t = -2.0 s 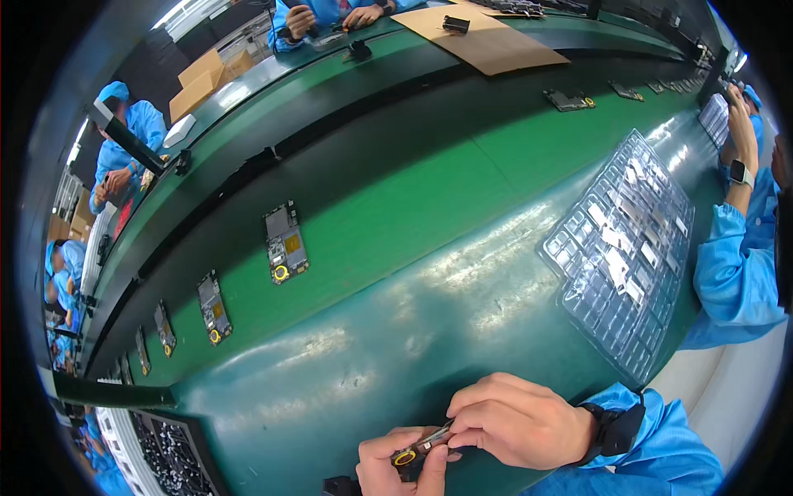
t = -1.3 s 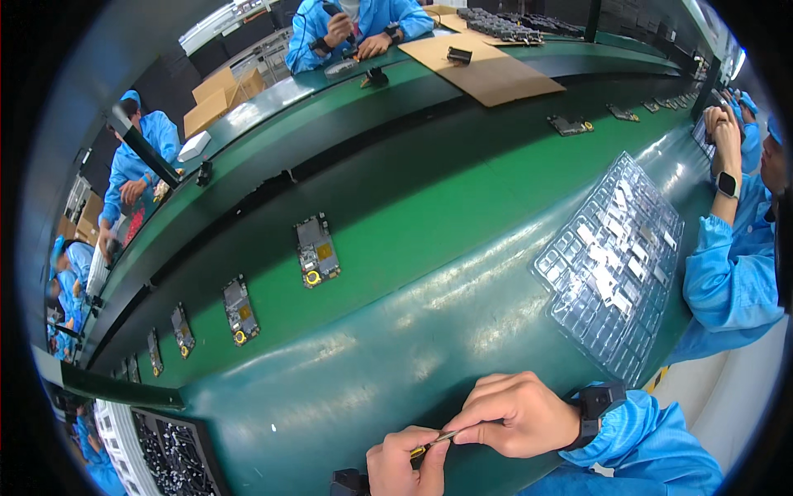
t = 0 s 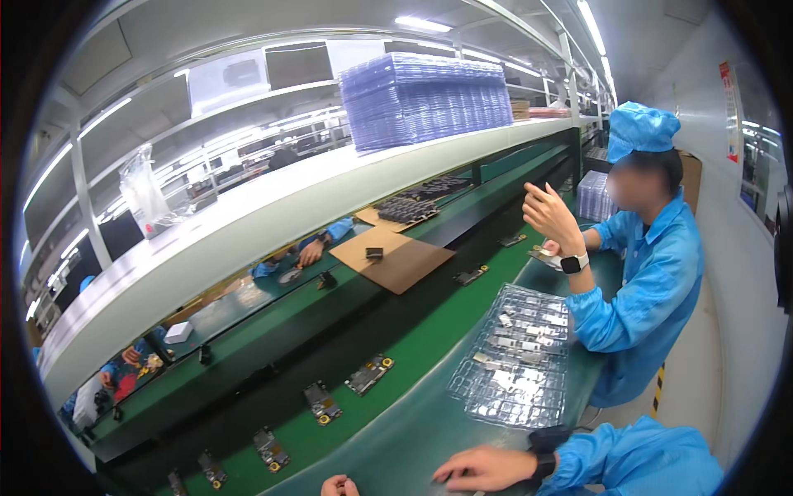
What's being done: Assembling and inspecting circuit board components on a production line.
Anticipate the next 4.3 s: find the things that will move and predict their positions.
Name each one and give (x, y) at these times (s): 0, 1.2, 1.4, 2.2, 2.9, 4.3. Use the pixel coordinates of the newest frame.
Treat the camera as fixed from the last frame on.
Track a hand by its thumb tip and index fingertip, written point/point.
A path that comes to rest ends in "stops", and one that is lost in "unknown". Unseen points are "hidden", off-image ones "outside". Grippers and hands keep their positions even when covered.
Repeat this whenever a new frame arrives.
circuit board with yellow ring: (270, 449) (270, 449) (270, 449) (290, 429) (363, 484) outside
small metal shield cover: hidden hidden hidden (399, 487) (382, 492) outside
left hand: (350, 483)/(345, 478) (361, 483)/(357, 478) (369, 487)/(367, 480) (298, 444)/(276, 445) outside/(368, 490) outside
right hand: (452, 482)/(437, 472) (507, 346)/(508, 341) (450, 415)/(449, 409) (409, 492)/(404, 491) (408, 491)/(393, 491) outside

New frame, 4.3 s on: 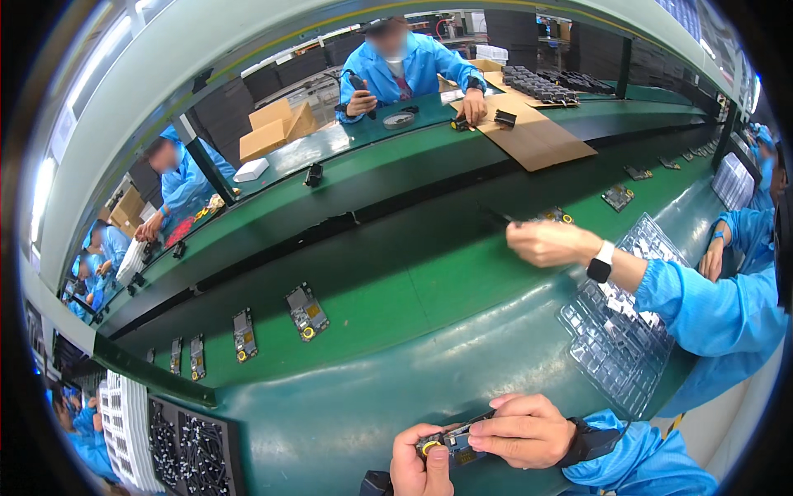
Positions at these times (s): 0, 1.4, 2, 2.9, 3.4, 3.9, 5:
circuit board with yellow ring: (451, 444) (396, 470) (392, 471) outside (420, 281) (466, 226) (466, 226)
small metal shield cover: (457, 438) (429, 458) (424, 463) hidden hidden hidden hidden
left hand: (437, 445)/(437, 427) (412, 459)/(405, 447) (411, 468)/(402, 453) (411, 457)/(410, 446) (338, 394)/(343, 375) (355, 418)/(358, 398) (397, 448)/(407, 464)
right hand: (493, 438)/(475, 434) (470, 456)/(439, 461) (450, 467)/(434, 468) (427, 472)/(446, 458) (439, 280)/(426, 292) (631, 362)/(632, 346) (413, 482)/(405, 455)

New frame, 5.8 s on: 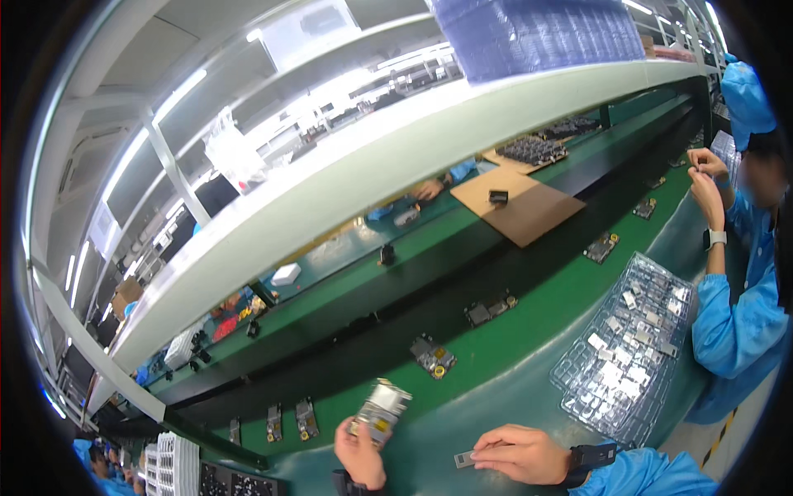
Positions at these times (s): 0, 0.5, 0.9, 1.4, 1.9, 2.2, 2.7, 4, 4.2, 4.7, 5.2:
circuit board with yellow ring: (380, 413) (442, 469) (434, 472) (432, 475) (432, 476) (430, 476) (426, 476) (426, 340) stops
small metal shield cover: (465, 460) (464, 471) (462, 475) (461, 478) (459, 480) (456, 481) (453, 484) hidden hidden hidden hidden
left hand: (369, 425)/(361, 417) (445, 476)/(454, 466) (444, 479)/(454, 469) (441, 481)/(453, 470) (450, 484)/(449, 472) (447, 483)/(446, 476) (443, 487)/(440, 478) (374, 452)/(357, 434) (390, 463)/(376, 443) (418, 466)/(409, 449) (415, 471)/(408, 455)
right hand: (482, 467)/(472, 457) (488, 476)/(475, 474) (494, 473)/(473, 474) (491, 478)/(469, 477) (485, 482)/(466, 480) (487, 479)/(463, 478) (479, 484)/(459, 481) (414, 416)/(410, 411) outside (640, 367)/(640, 362) (663, 377)/(663, 373)

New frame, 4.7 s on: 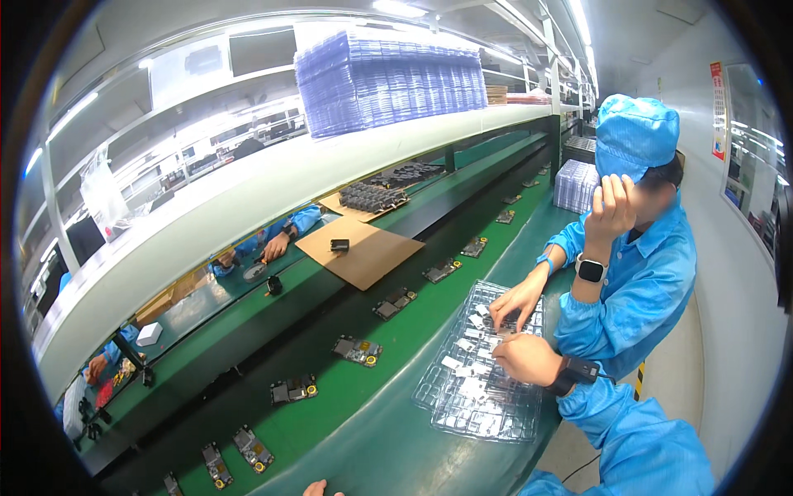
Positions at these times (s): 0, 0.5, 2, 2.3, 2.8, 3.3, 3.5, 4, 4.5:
circuit board with yellow ring: (217, 465) (217, 465) (217, 465) (235, 454) outside outside stops
left hand: (340, 494)/(324, 481) outside/(326, 487) (286, 487)/(276, 479) (248, 473)/(226, 476) outside outside outside outside outside
right hand: (505, 363)/(503, 359) (531, 364)/(529, 362) outside outside outside outside stops

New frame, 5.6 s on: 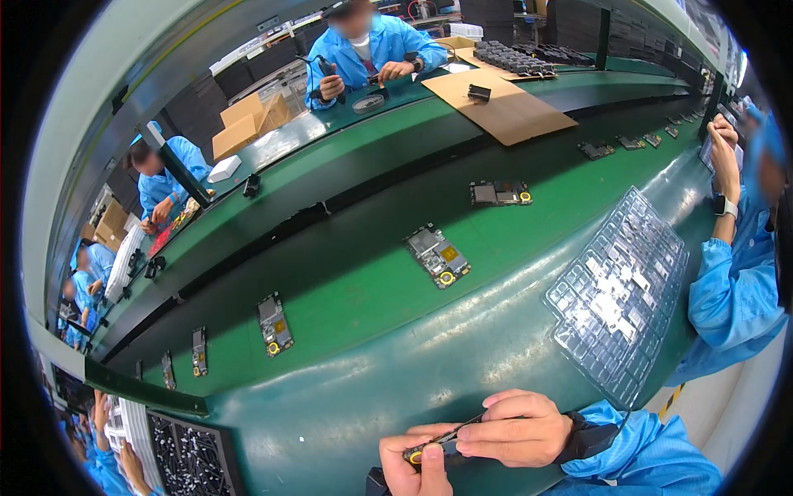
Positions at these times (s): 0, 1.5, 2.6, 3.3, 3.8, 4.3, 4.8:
circuit board with yellow ring: (437, 446) (374, 471) (280, 366) stops
clear plastic compartment tray: (618, 295) (618, 295) (618, 295) (545, 373) (516, 425) (516, 425) (533, 418)
left hand: (436, 447)/(426, 435) (421, 459)/(408, 450) (303, 383)/(303, 365) (383, 433)/(384, 406) (379, 428)/(361, 399) (404, 480)/(414, 451) (361, 427)/(375, 426)
right hand: (487, 444)/(467, 440) (438, 461)/(434, 443) (351, 358)/(354, 341) (498, 473)/(500, 463) (551, 399)/(539, 376) outside/(408, 485) outside

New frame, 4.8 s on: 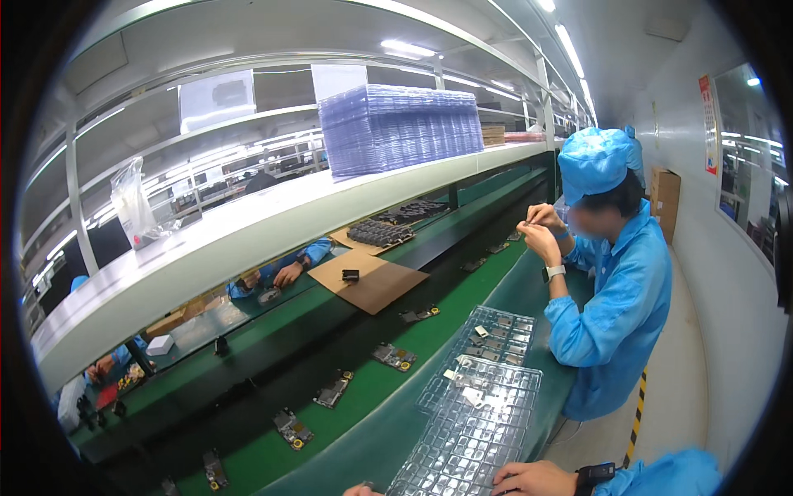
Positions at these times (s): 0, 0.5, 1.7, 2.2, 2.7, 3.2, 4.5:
clear plastic compartment tray: (467, 434) (473, 448) (459, 63) (399, 99) (394, 107) stops
small metal shield cover: (368, 486) (330, 480) hidden hidden hidden hidden hidden
left hand: (364, 488)/(374, 490) (328, 482)/(338, 482) (349, 478)/(362, 482) (331, 478)/(340, 479) (324, 475)/(329, 475) (328, 478)/(330, 476) (338, 492)/outside
right hand: outside/(496, 493) (536, 492)/(532, 481) (562, 2)/outside (415, 90)/(417, 86) (399, 99)/(399, 96) (395, 105)/(393, 101) outside/(352, 494)

